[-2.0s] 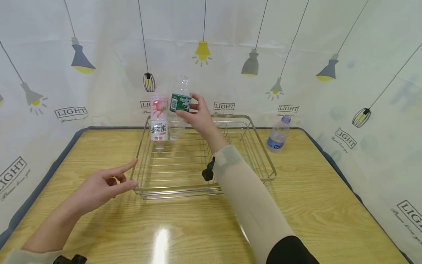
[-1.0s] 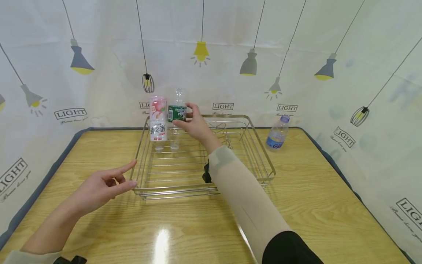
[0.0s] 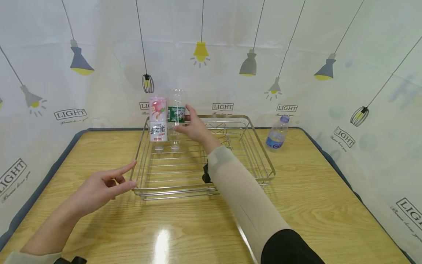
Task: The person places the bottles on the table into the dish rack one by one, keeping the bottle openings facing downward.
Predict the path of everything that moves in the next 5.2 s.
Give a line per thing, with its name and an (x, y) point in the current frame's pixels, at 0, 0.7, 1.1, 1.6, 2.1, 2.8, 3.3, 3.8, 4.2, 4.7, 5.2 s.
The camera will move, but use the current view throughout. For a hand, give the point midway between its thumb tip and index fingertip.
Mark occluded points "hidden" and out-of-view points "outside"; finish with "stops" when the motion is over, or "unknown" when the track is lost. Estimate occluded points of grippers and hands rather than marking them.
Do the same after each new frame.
right hand: (183, 116) (182, 118) (182, 118) (183, 118) (187, 109) (192, 84) (216, 102) (255, 110) (283, 112) (291, 121) (283, 127)

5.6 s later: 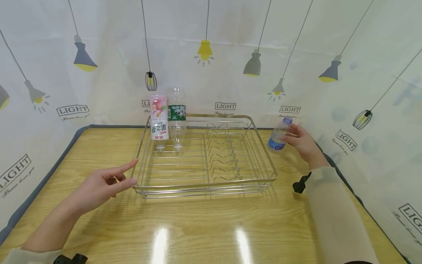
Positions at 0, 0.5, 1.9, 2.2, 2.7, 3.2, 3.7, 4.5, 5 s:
small bottle with blue label: (280, 135) (282, 133) (238, 127) (221, 138) (211, 145) (209, 146) (199, 141) (200, 143) (204, 147)
left hand: (141, 168) (142, 168) (161, 152) (186, 145) (204, 137) (204, 139) (190, 136) (188, 138) (201, 147)
right hand: (282, 130) (282, 128) (239, 124) (224, 132) (213, 139) (212, 141) (218, 141) stops

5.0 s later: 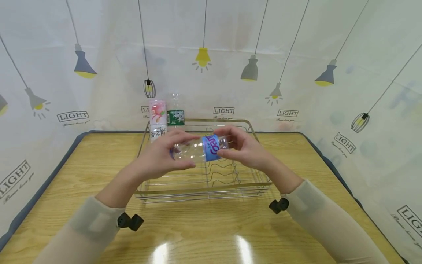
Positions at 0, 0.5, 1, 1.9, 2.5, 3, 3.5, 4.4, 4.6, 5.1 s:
small bottle with blue label: (200, 149) (197, 142) (195, 136) (200, 138) (208, 127) (206, 118) (202, 108) (192, 99) (189, 98) (184, 103)
left hand: (199, 150) (195, 143) (192, 139) (197, 140) (163, 152) (141, 168) (141, 174) stops
right hand: (217, 143) (219, 135) (212, 134) (206, 133) (214, 123) (213, 113) (208, 105) (197, 96) (194, 95) (189, 98)

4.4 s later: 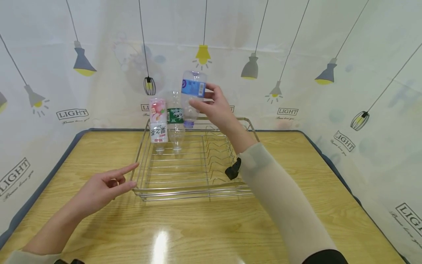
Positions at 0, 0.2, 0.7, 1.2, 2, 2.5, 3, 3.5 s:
small bottle with blue label: (192, 98) (189, 96) (184, 101) (194, 110) (195, 121) (195, 124) stops
right hand: (198, 94) (195, 93) (190, 96) (198, 106) (199, 118) stops

